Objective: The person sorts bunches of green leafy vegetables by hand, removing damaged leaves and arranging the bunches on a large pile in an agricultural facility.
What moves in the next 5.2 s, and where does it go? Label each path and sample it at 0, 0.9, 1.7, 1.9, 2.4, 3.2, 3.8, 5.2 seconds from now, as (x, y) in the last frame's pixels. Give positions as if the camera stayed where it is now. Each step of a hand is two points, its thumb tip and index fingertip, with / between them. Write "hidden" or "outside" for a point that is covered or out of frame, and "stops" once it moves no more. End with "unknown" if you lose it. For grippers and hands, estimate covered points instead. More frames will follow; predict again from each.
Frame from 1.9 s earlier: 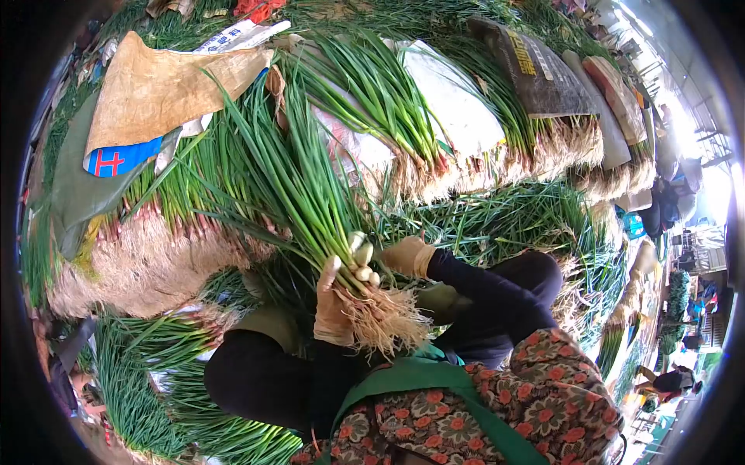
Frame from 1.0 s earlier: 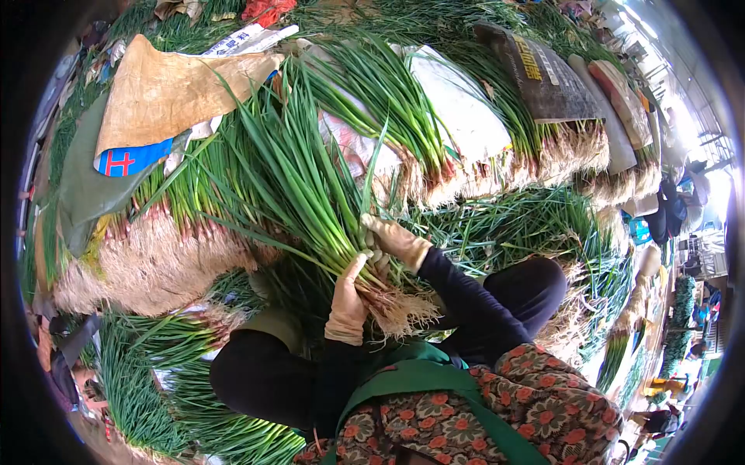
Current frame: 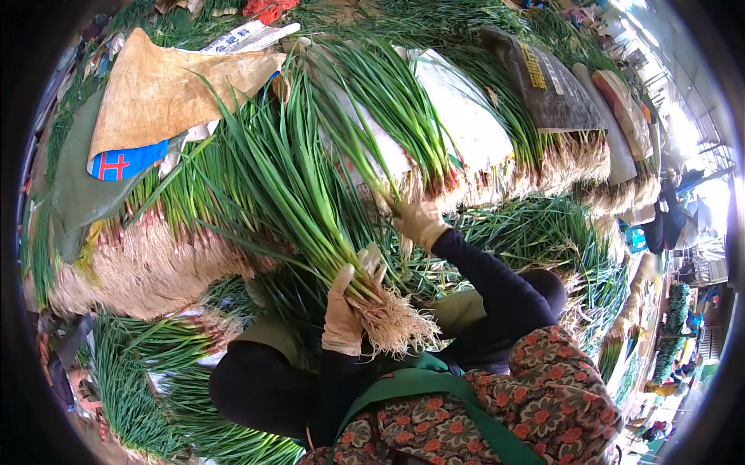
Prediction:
large bunch of green garlic stalks: (312, 223) (313, 209) (316, 216) (324, 215) (327, 220) (327, 209) (336, 213) (329, 220)
single green garlic stalk: (355, 151) (388, 152) (388, 152) (388, 152) (384, 155) hidden hidden hidden
left hand: (349, 268)/(365, 252) (355, 271)/(373, 266) (344, 279)/(371, 284) (350, 276)/(367, 280) (365, 272)/(386, 265) (346, 278)/(367, 262) (362, 278)/(381, 265) (352, 275)/(377, 260)
right hand: (394, 221)/(401, 212) (390, 291)/(381, 279) (350, 271)/(348, 271) (354, 256)/(356, 255) (402, 220)/(410, 221) (445, 185)/(461, 173) (397, 292)/(384, 269) (436, 201)/(431, 190)

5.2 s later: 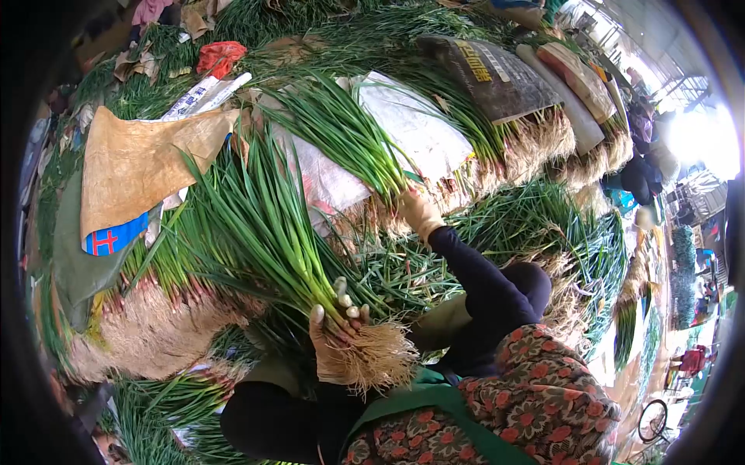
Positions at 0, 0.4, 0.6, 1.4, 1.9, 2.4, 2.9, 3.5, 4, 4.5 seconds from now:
single green garlic stalk: hidden (358, 203) (333, 238) hidden hidden hidden hidden hidden hidden hidden
left hand: (321, 307)/(342, 289) (331, 300)/(350, 291) (329, 303)/(350, 300) (319, 315)/(341, 292) (314, 305)/(334, 286) (322, 303)/(341, 291) (312, 309)/(336, 299) (315, 305)/(346, 294) (310, 310)/(342, 320) (299, 314)/(318, 296)
right hand: (402, 219)/(395, 210) (373, 263)/(369, 252) (374, 301)/(364, 296) (374, 208)/(383, 198) (378, 297)/(375, 289) (368, 312)/(365, 302) (352, 240)/(349, 239) (369, 323)/(357, 307) (327, 265)/(328, 261) (357, 295)/(354, 287)

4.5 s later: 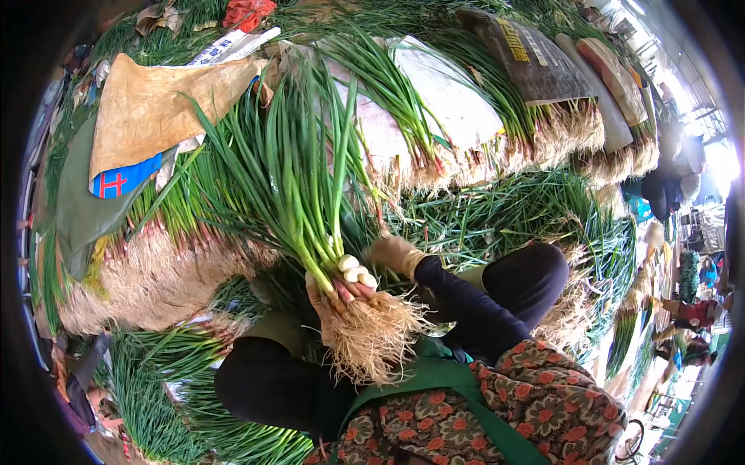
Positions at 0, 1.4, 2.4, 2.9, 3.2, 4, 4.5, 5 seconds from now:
large bunch of green garlic stalks: (305, 221) (301, 212) (301, 215) (286, 216) (302, 209) (322, 209) (317, 213) (304, 201)
left hand: (314, 266)/(338, 247) (322, 261)/(349, 240) (305, 274)/(332, 256) (289, 290)/(315, 267) (309, 272)/(338, 249) (339, 255)/(372, 250) (327, 265)/(356, 260) (327, 263)/(358, 245)
right hand: (373, 255)/(371, 247) (370, 166)/(376, 163) (378, 216)/(378, 198) (434, 139)/(428, 135) (386, 247)/(378, 239) (397, 272)/(391, 260) (366, 206)/(373, 217) (425, 180)/(428, 175)

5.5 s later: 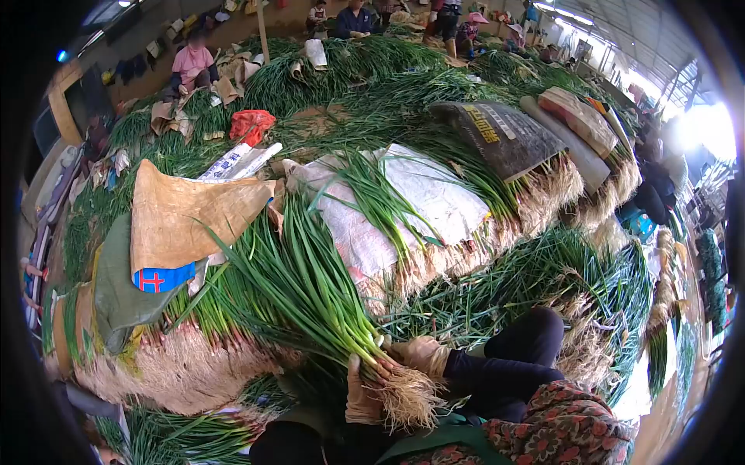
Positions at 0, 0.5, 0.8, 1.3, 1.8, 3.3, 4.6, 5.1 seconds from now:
large bunch of green garlic stalks: (320, 308) (323, 315) (326, 320) (325, 321) (329, 315) (337, 320) (325, 319) (320, 313)
left hand: (351, 355)/(380, 357) (340, 355)/(372, 341) (339, 359)/(363, 358) (342, 370)/(357, 344) (342, 353)/(369, 357) (344, 358)/(365, 352) (336, 364)/(363, 340) (332, 360)/(355, 338)
right hand: (392, 361)/(391, 346) (402, 352)/(395, 349) (376, 316)/(375, 326) (404, 287)/(404, 282) (388, 323)/(387, 315) (393, 349)/(394, 350) (563, 248)/(563, 243) (372, 318)/(369, 299)

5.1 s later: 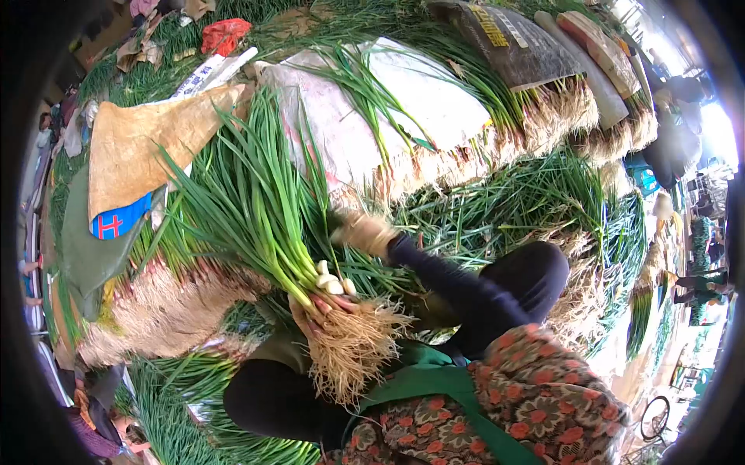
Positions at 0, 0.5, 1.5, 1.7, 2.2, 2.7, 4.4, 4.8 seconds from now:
large bunch of green garlic stalks: (274, 238) (283, 239) (293, 231) (294, 232) (295, 241) (291, 238) (300, 230) (303, 220)
thin green garlic stalk: hidden hidden (372, 127) (372, 127) (370, 145) (351, 185) (609, 147) hidden
left hand: (291, 298)/(317, 269) (304, 284)/(336, 258) (327, 285)/(357, 290) (324, 287)/(359, 283) (316, 280)/(341, 258) (312, 279)/(340, 268) (328, 275)/(348, 253) (335, 278)/(357, 254)
right hand: (346, 235)/(343, 212) (390, 172)/(394, 169) (347, 258)/(343, 246) (366, 263)/(368, 258) (383, 201)/(388, 199) (379, 244)/(375, 241) (598, 210)/(602, 212) (488, 172)/(480, 164)

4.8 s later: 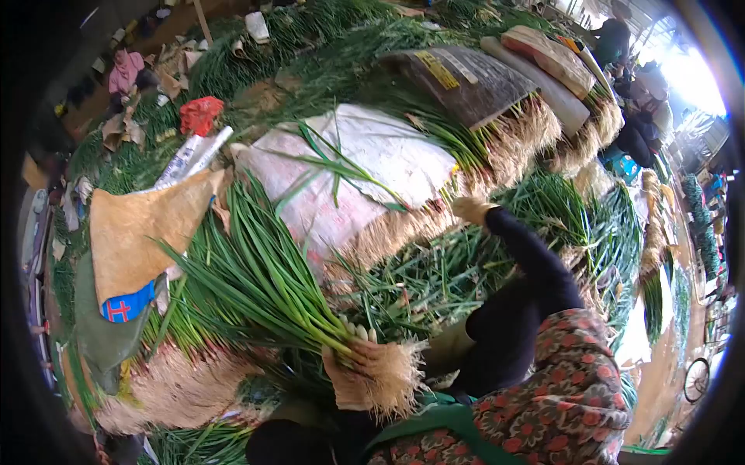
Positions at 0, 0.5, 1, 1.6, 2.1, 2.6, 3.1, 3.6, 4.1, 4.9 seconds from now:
large bunch of green garlic stalks: (291, 302) (280, 302) (284, 333) (293, 330) (294, 323) (279, 349) (294, 355) (282, 337) (254, 384) outside
left hand: (326, 349)/(345, 324) (319, 348)/(348, 332) (307, 374)/(331, 347) (319, 366)/(342, 355) (329, 362)/(350, 343) (328, 372)/(352, 360) (338, 368)/(362, 354) (317, 368)/(346, 361) (270, 446)/(285, 429) unknown
right hand: (461, 218)/(452, 212) (394, 317)/(385, 306) (342, 312)/(338, 313) (337, 312)/(335, 306) (359, 335)/(354, 329) (367, 434)/(338, 403) (401, 395)/(390, 347) (407, 403)/(403, 409) (354, 374)/(342, 360) (381, 363)/(382, 357)

